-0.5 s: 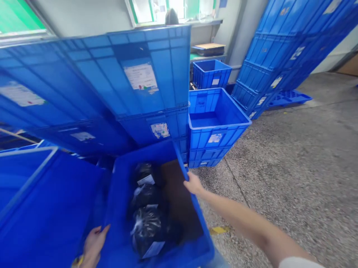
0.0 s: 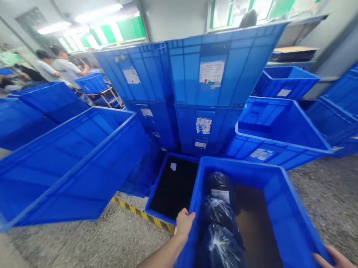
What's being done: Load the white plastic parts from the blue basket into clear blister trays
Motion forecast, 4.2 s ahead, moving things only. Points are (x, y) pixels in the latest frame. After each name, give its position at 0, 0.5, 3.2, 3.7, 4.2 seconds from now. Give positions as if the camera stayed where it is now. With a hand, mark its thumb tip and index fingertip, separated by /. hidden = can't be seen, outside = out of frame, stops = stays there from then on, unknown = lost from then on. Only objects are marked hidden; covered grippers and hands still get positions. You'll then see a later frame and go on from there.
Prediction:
blue crate holding black bags: (246, 220) (233, 212) (218, 201) (216, 205) (208, 200)
left hand: (191, 211)/(188, 218) (196, 209)/(195, 213) (188, 233)/(188, 233) (185, 228)/(188, 230) (186, 227)/(185, 230)

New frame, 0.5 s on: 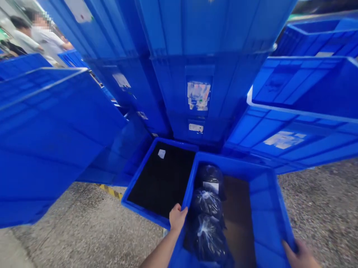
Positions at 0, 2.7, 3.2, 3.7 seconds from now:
blue crate holding black bags: (232, 216) (214, 197) (211, 201) (202, 196)
left hand: (184, 208)/(181, 214) (175, 233)/(175, 232) (173, 226)/(175, 228) (172, 226)/(172, 229)

